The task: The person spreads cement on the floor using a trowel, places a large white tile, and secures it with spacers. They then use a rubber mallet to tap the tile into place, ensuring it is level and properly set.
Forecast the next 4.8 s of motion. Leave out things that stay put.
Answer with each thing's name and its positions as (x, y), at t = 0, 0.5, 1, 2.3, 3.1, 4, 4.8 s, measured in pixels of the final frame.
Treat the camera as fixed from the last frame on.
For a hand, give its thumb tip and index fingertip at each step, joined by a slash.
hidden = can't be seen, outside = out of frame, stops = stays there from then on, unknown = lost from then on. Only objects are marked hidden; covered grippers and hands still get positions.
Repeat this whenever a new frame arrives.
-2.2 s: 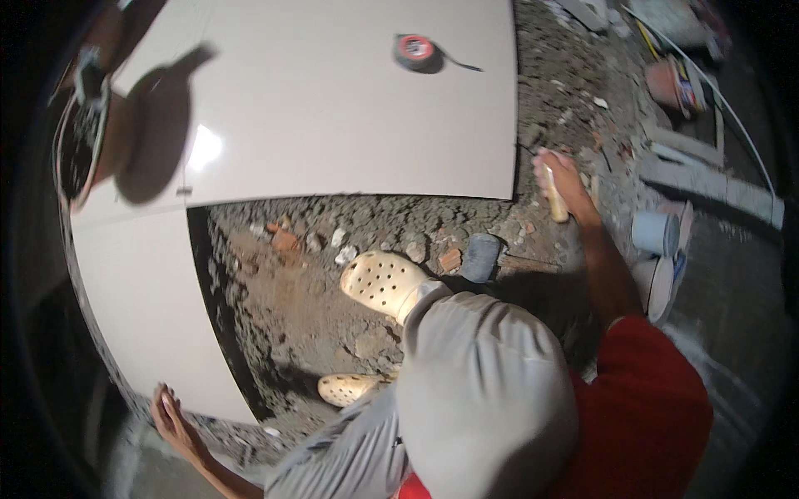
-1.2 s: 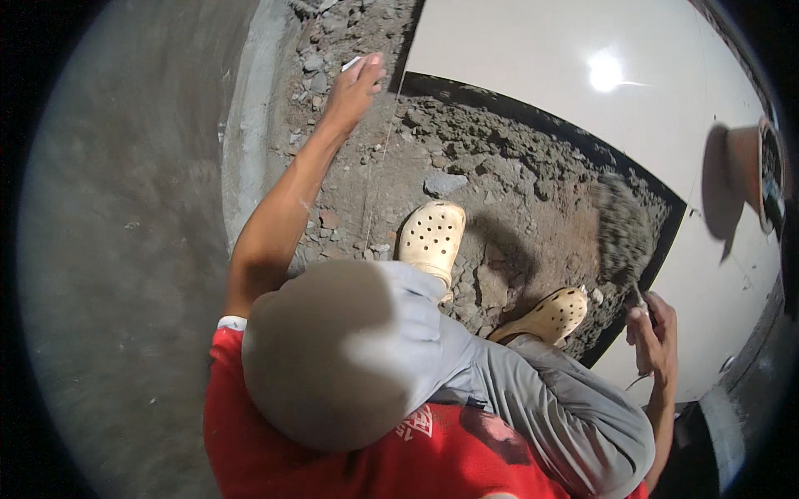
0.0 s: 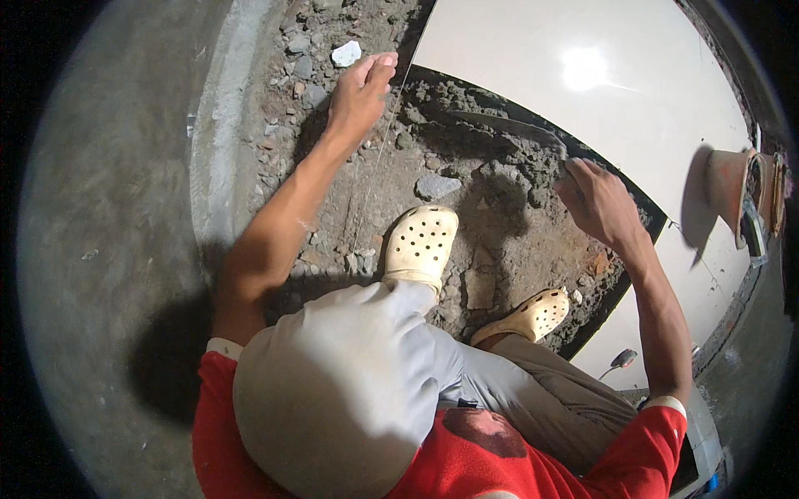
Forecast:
wooden-handled trowel: (531, 135) (497, 110) (505, 145) (541, 119) (494, 131) (544, 159) (541, 107)
left hand: (389, 59)/(393, 57) (410, 58)/(404, 50) (379, 50)/(382, 49) (401, 50)/(397, 40) (391, 53)/(393, 46) (391, 45)/(390, 39) (381, 45)/(375, 34)
right hand: (563, 186)/(575, 177) (524, 160)/(535, 165) (529, 199)/(546, 193) (563, 194)/(565, 185) (525, 177)/(521, 198) (567, 221)/(564, 210) (576, 164)/(584, 166)

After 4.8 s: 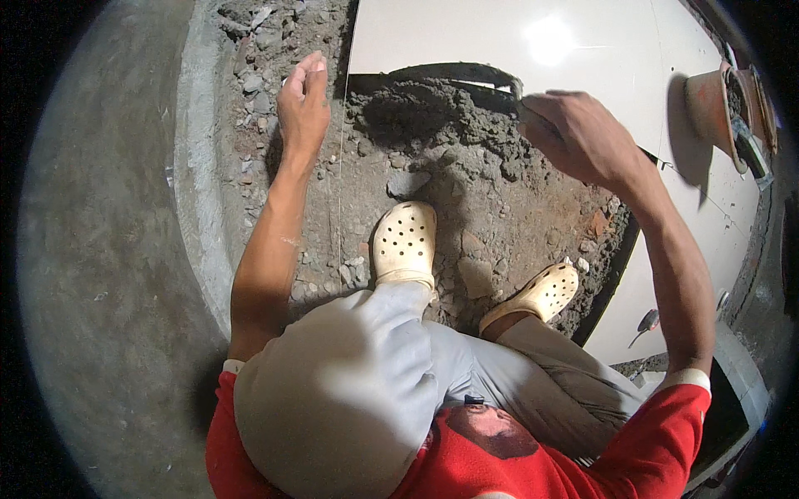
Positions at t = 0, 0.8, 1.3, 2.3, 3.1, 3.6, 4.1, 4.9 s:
wooden-handled trowel: (481, 77) (511, 132) (586, 139) (544, 98) (587, 146) (612, 226) (578, 203) (575, 202)
left hand: (319, 65)/(316, 57) (304, 66)/(304, 60) (293, 71)/(292, 63) (304, 66)/(305, 56) (377, 71)/(372, 49) (450, 94)/(458, 56) (430, 80)/(454, 42) (627, 141)/(647, 135)
right hand: (532, 122)/(544, 124) (535, 179)/(540, 190) (610, 176)/(616, 180) (579, 141)/(585, 136) (611, 192)/(615, 190) (612, 275)/(612, 276) (574, 249)/(578, 246) (572, 251)/(577, 242)

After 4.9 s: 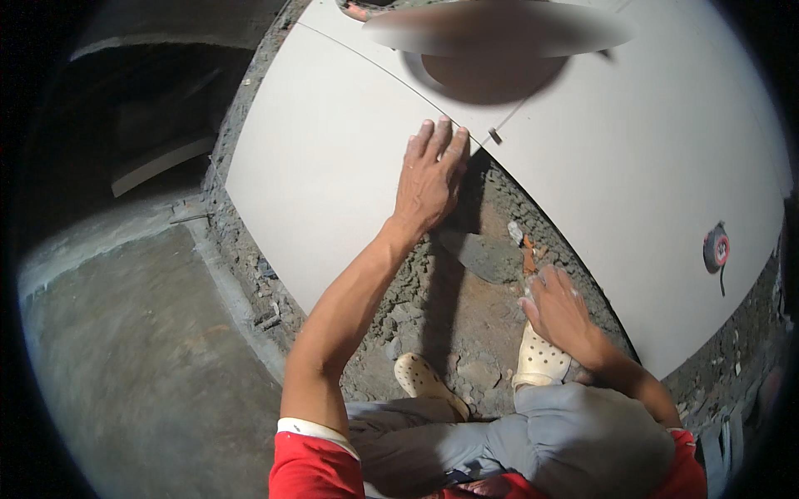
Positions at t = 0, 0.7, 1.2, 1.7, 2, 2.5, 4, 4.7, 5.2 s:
wooden-handled trowel: (496, 259) (487, 258) (493, 260) (499, 266) (506, 276) stops
left hand: (461, 166)/(463, 131) (452, 148)/(448, 115) (452, 162)/(464, 131) (449, 143)/(450, 111) (521, 120)/(514, 84) (594, 49)/(585, 14) outside outside outside
right hand: (526, 304)/(533, 286) (510, 289)/(513, 268) (519, 288)/(522, 284) (546, 289)/(538, 270) (608, 256)/(604, 236) (682, 104)/(700, 92) unknown

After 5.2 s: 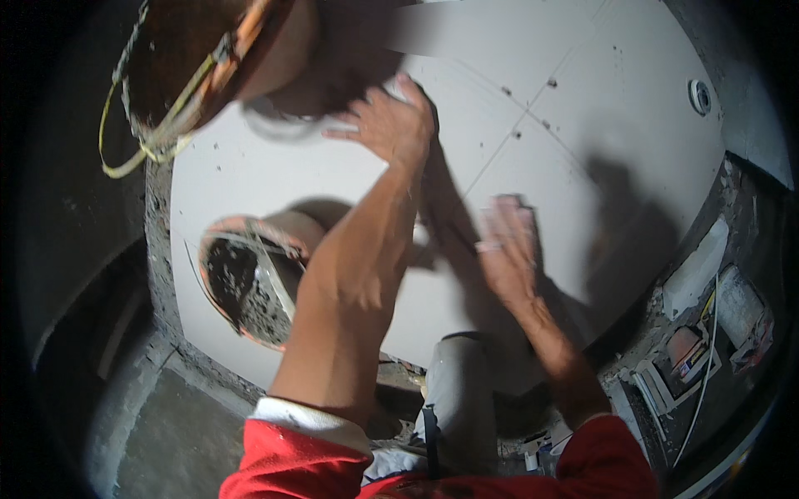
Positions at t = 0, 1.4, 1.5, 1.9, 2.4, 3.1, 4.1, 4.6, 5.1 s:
thin brown spacer strip: hidden (422, 329) (399, 373) (386, 391) (380, 400) (373, 411) (365, 405) (356, 386) hidden
left hand: (402, 80)/(372, 94) (381, 388)/(379, 379) (382, 392)/(385, 381) (381, 398)/(382, 390) (375, 402)/(378, 390) (372, 415)/(371, 397) (363, 411)/(368, 391) (357, 384)/(359, 371) (322, 353)/(314, 346)
right hand: (488, 245)/(490, 213) (432, 329)/(433, 319) (406, 369)/(406, 364) (389, 387)/(389, 381) (385, 389)/(377, 394) (379, 404)/(375, 393) (377, 395)/(374, 384) (362, 383)/(362, 376) (353, 304)/(359, 288)

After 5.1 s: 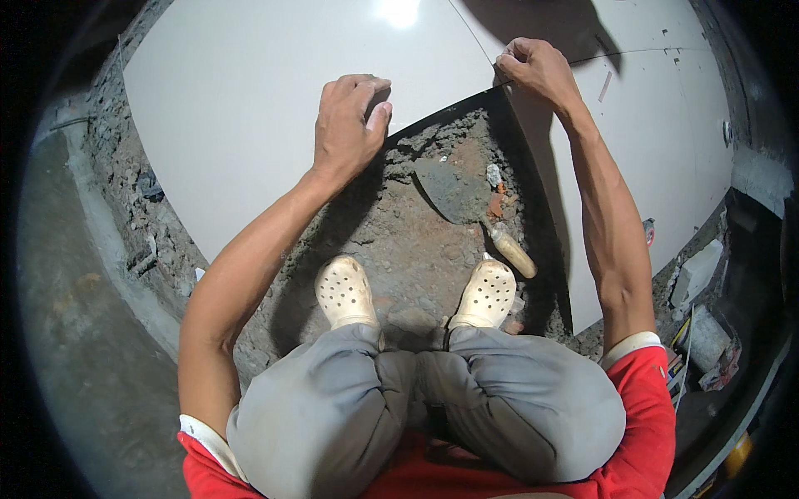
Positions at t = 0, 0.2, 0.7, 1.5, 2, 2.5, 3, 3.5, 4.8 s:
thin brown spacer strip: (604, 86) (604, 86) (604, 86) (546, 94) (503, 143) hidden hidden hidden (484, 148)
left hand: (385, 105)/(384, 85) (387, 107)/(386, 86) (384, 108)/(385, 86) (500, 136)/(492, 123) (495, 153)/(486, 157) (493, 158)/(477, 151) (497, 159)/(482, 150) (493, 160)/(489, 146) (477, 148)/(474, 139)
right hand: (503, 59)/(506, 59) (501, 62)/(508, 63) (483, 62)/(497, 60) (550, 98)/(550, 96) (514, 153)/(519, 139) (531, 185)/(505, 151) (540, 181)/(508, 166) (510, 186)/(501, 175) (496, 162)/(492, 154)

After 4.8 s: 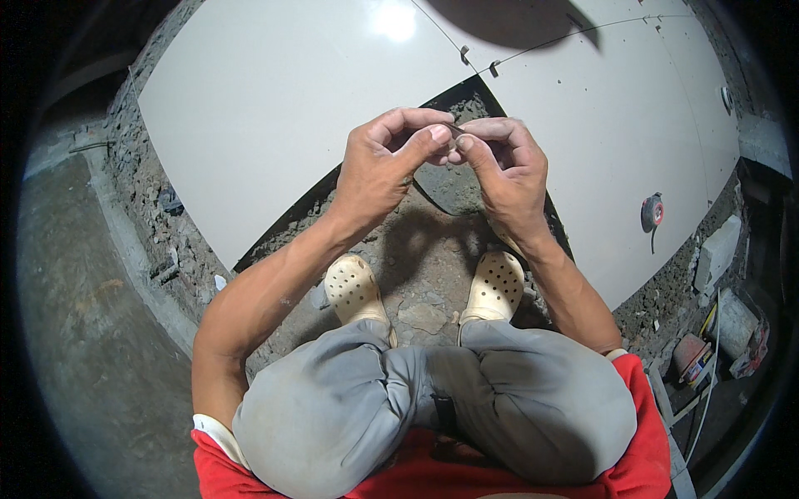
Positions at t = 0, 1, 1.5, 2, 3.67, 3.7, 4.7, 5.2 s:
thin brown spacer strip: (454, 128) (421, 108) outside outside outside outside outside outside
left hand: (445, 129)/(447, 124) (413, 102)/(419, 106) (301, 42)/(264, 30) (308, 46)/(272, 30) unknown
right hand: (468, 140)/(465, 135) (430, 111)/(425, 112) outside outside outside outside outside outside

